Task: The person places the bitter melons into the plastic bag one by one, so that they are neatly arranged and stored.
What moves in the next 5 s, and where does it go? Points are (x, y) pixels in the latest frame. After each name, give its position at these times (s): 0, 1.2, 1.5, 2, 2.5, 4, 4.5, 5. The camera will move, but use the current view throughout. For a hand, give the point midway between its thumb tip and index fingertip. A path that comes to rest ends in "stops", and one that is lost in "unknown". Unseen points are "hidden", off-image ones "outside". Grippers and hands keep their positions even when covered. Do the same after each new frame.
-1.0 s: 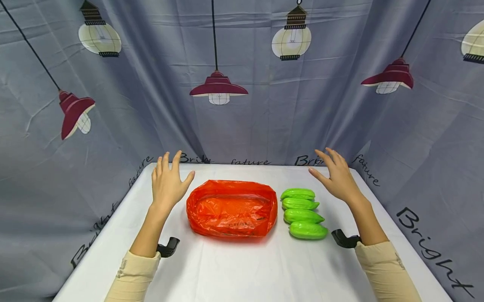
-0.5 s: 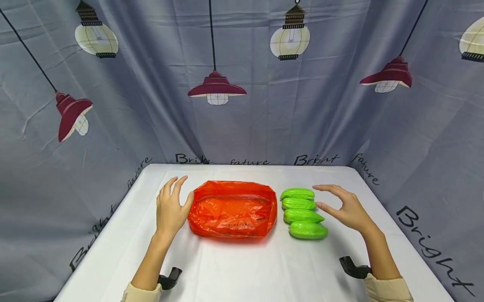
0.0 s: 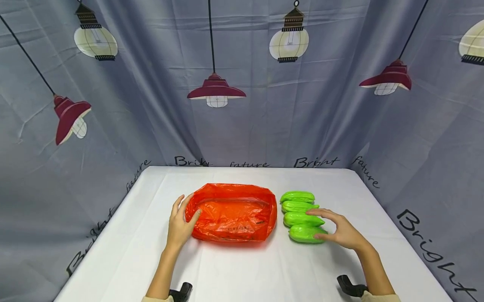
green bitter melon: (308, 234) (307, 235) (307, 235) (307, 235) (306, 236) (298, 238) (290, 235) (280, 226)
left hand: (200, 203) (204, 213) stops
right hand: (316, 227) (310, 238) (311, 238) (310, 237) (310, 238) (302, 238) (297, 235) (287, 225)

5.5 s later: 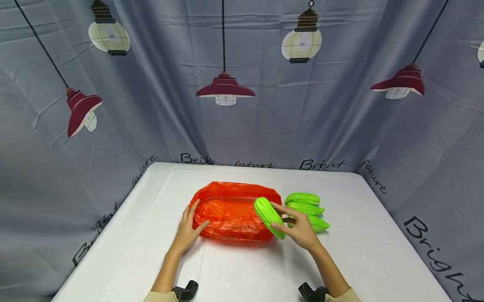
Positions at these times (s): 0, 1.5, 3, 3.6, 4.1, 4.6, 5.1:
green bitter melon: (269, 217) (221, 196) (211, 211) stops
right hand: (276, 215) (227, 192) (216, 206) (215, 206) (213, 207) (215, 208) (224, 207)

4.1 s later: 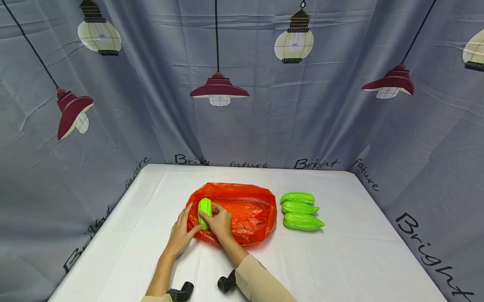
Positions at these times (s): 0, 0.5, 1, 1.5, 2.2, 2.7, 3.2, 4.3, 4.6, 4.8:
right hand: (209, 208) (211, 209) (220, 208) (224, 210) (271, 207) (295, 212) (304, 217) (303, 224) stops

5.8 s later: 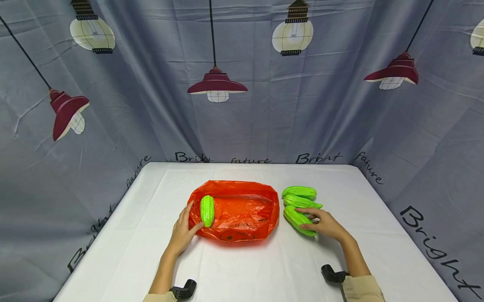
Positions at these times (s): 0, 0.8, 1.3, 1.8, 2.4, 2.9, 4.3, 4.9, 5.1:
green bitter melon: (300, 221) (297, 216) (292, 207) (277, 200) (256, 197) (239, 197) (224, 207) (222, 210) (221, 210)
right hand: (303, 220) (303, 215) (301, 206) (285, 201) (263, 196) (246, 195) (228, 204) (226, 206) (225, 206)

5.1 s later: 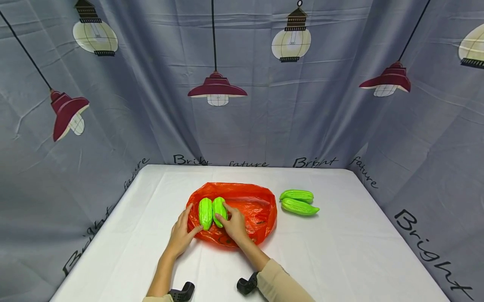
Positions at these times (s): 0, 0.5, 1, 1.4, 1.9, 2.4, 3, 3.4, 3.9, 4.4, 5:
right hand: (223, 209) (222, 210) (222, 209) (222, 209) (224, 209) (232, 211) (270, 200) (297, 192) (309, 199) (306, 204) (304, 209)

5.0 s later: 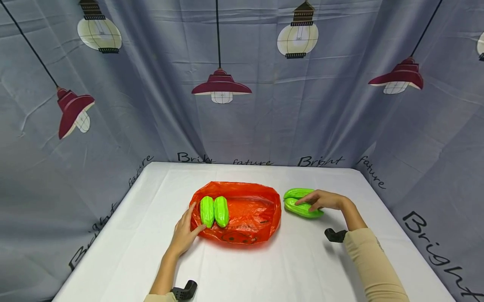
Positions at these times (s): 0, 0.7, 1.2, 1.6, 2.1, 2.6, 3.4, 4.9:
green bitter melon: (303, 208) (303, 212) (300, 214) (299, 213) (290, 202) (279, 193) (252, 197) (235, 214)
right hand: (308, 209) (305, 212) (304, 214) (305, 214) (296, 205) (286, 194) (258, 197) (239, 214)

